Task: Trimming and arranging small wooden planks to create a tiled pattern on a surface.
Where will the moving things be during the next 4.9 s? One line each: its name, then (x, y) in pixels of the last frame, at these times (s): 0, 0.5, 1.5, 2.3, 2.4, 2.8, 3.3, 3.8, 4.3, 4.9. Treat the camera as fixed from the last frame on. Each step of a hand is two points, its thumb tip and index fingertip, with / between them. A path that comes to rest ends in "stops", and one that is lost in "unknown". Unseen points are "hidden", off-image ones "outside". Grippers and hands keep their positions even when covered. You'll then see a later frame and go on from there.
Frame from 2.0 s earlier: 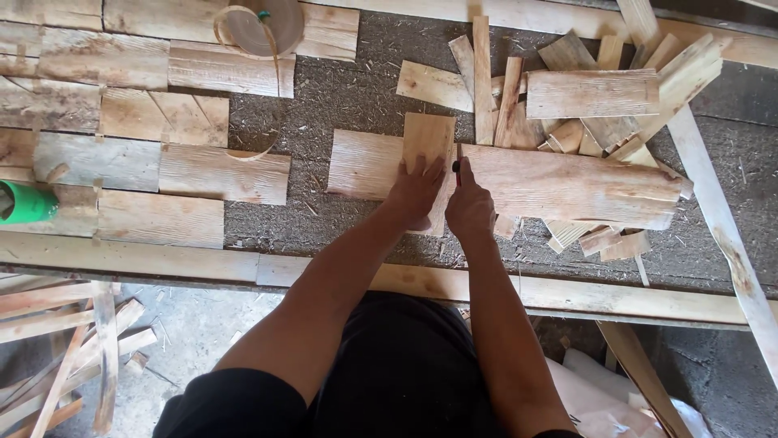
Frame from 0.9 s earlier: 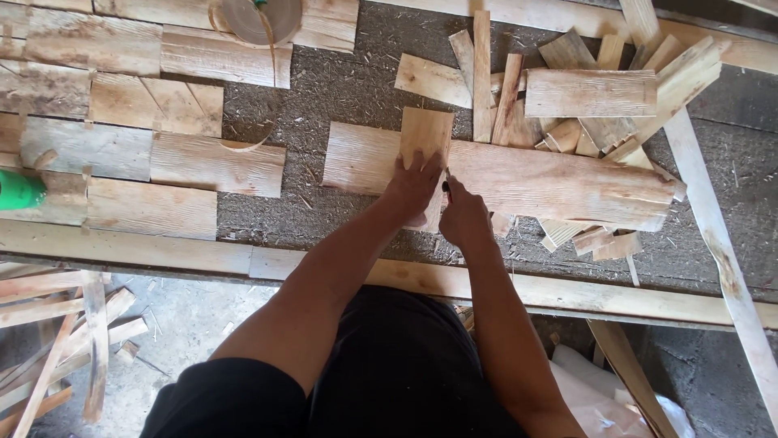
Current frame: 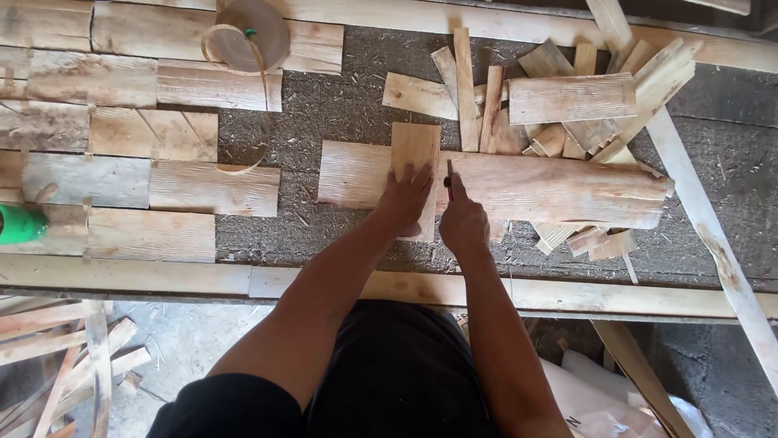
red utility knife: (449, 180) (441, 165) (440, 221) (570, 202) (576, 201) (569, 186) (608, 204) (564, 220) (455, 204) (454, 203)
long wide veneer sheet: (553, 191) (553, 191) (553, 191) (552, 180) (552, 182) (602, 168) (590, 192) (586, 190) (579, 180) (579, 180)
left hand: (421, 202)/(430, 171) (418, 226)/(430, 172) (423, 222)/(432, 170) (417, 226)/(429, 168) (417, 226)/(428, 169) (415, 227)/(427, 170) (417, 229)/(428, 170) (420, 228)/(430, 172) (353, 197)/(339, 172) (346, 191)/(336, 182)
right hand: (449, 206)/(458, 171) (441, 190)/(447, 157) (445, 249)/(443, 214) (559, 213)/(564, 209) (565, 211)/(565, 206) (563, 201)/(564, 185) (599, 208)/(600, 200) (552, 231)/(561, 227) (429, 221)/(458, 210) (432, 224)/(461, 212)

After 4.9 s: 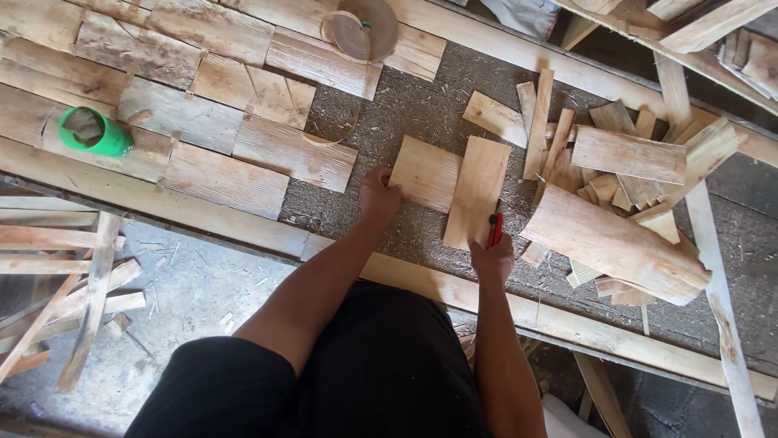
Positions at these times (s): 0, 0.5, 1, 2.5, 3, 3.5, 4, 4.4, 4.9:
red utility knife: (495, 227) (497, 224) (498, 226) (457, 201) stops
tan rectangular template plank: (477, 193) (481, 190) (481, 192) (432, 178) stops
short pale veneer piece: (425, 174) (431, 170) (430, 163) (460, 152) (462, 157) (464, 156) (463, 156) hidden hidden
left hand: (399, 189)/(391, 177) (396, 182)/(398, 179) (394, 177)/(391, 175) (415, 193)/(408, 168) (412, 197)/(418, 171) stops
right hand: (469, 241)/(498, 238) (453, 236)/(508, 225) (472, 235)/(485, 239) (443, 215)/(452, 216) stops

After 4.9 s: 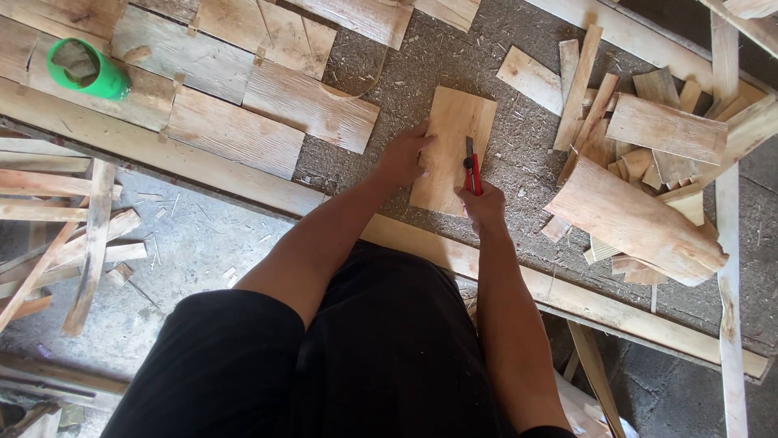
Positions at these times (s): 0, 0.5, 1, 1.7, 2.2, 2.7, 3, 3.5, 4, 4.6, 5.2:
left hand: (423, 173)/(434, 134) (424, 174)/(436, 133) (426, 175)/(435, 134) (424, 174)/(434, 137) (424, 173)/(434, 136) (424, 174)/(434, 137) (420, 169)/(434, 139) (427, 157)/(434, 136) (423, 169)/(413, 137) (418, 169)/(408, 152) (426, 166)/(407, 151)

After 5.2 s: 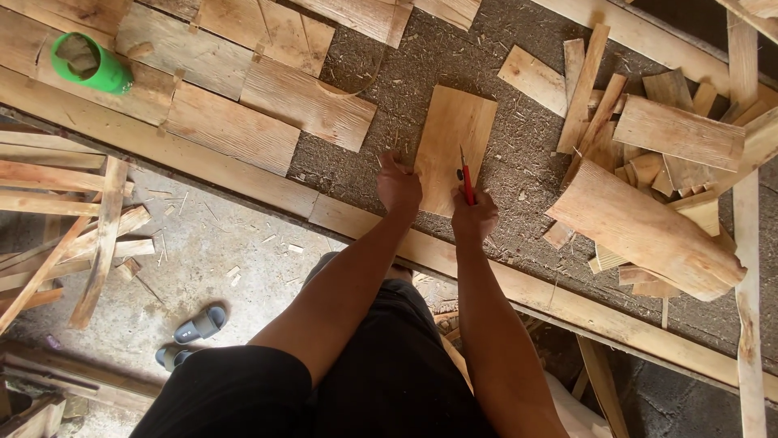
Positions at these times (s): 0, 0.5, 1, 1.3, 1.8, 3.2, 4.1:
red utility knife: (467, 183) (464, 182) (462, 182) (463, 182) (466, 180) (498, 166) (474, 124)
left hand: (418, 172)/(399, 156) (416, 173)/(398, 157) (418, 171)/(408, 165) (418, 164)/(412, 152) (437, 131)/(453, 108) (445, 184)/(455, 128) (444, 172)/(454, 124)
right hand: (455, 190)/(463, 189) (454, 189)/(462, 189) (453, 189)/(459, 193) (453, 191)/(460, 192) (451, 190)/(460, 193) (487, 178)/(495, 168) (460, 153)/(488, 117)

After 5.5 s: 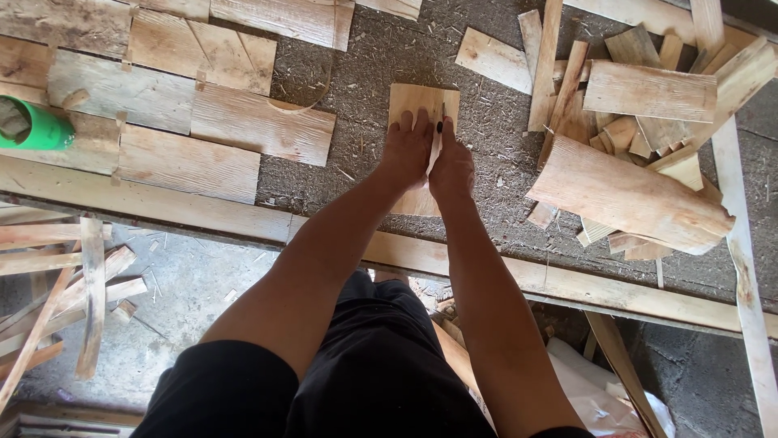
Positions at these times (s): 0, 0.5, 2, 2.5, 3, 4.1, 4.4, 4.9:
red utility knife: (441, 127) (440, 138) (437, 166) (436, 184) (436, 190) (429, 228) (428, 241) (446, 166)
left hand: (418, 178)/(425, 122) (417, 176)/(425, 123) (418, 182)/(425, 120) (418, 184)/(426, 118) (420, 198)/(425, 119) stops
right hand: (445, 146)/(448, 116) (439, 166)/(448, 129) (437, 194)/(446, 160) (438, 214)/(443, 181) (440, 216)/(443, 184) (432, 258)/(438, 223) (428, 272)/(437, 236) (447, 191)/(456, 157)

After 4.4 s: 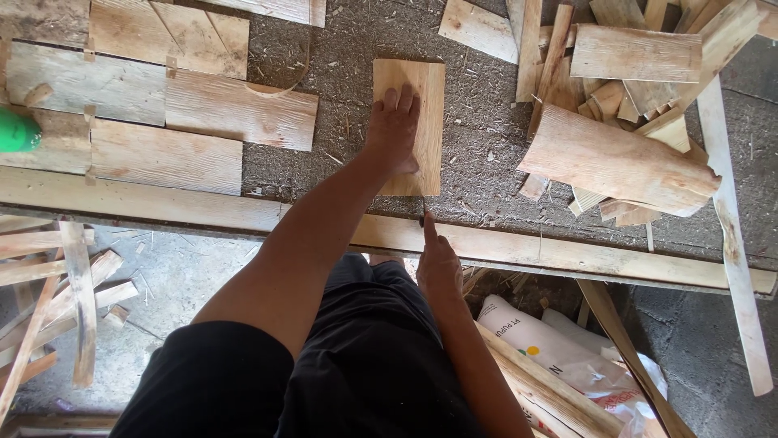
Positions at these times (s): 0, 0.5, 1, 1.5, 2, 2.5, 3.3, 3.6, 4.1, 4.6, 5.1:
red utility knife: (424, 219) (439, 140) (432, 88) (430, 86) (429, 109) (428, 152) (429, 234) (461, 192) (469, 168) (519, 160) (509, 154)
thin veneer strip: hidden hidden hidden hidden hidden hidden (440, 134) (440, 134) (445, 114) (502, 93) (502, 93)
left hand: (407, 172)/(413, 94) (413, 174)/(415, 94) (408, 168)/(413, 95) (410, 171)/(413, 95) (410, 172)/(414, 99) (412, 168)/(414, 98) (412, 175)/(416, 99) (417, 178)/(418, 114) (402, 196)/(378, 159) (388, 191)/(372, 162) (390, 186)/(377, 164)
right hand: (426, 251)/(433, 214) (440, 166)/(448, 130) (436, 118)/(442, 79) (436, 113)/(441, 76) (437, 137)/(436, 102) (436, 181)/(435, 145) (436, 261)/(438, 225) (439, 209)/(461, 194) (455, 183)/(460, 184) (502, 165)/(526, 151) (465, 181)/(491, 156)

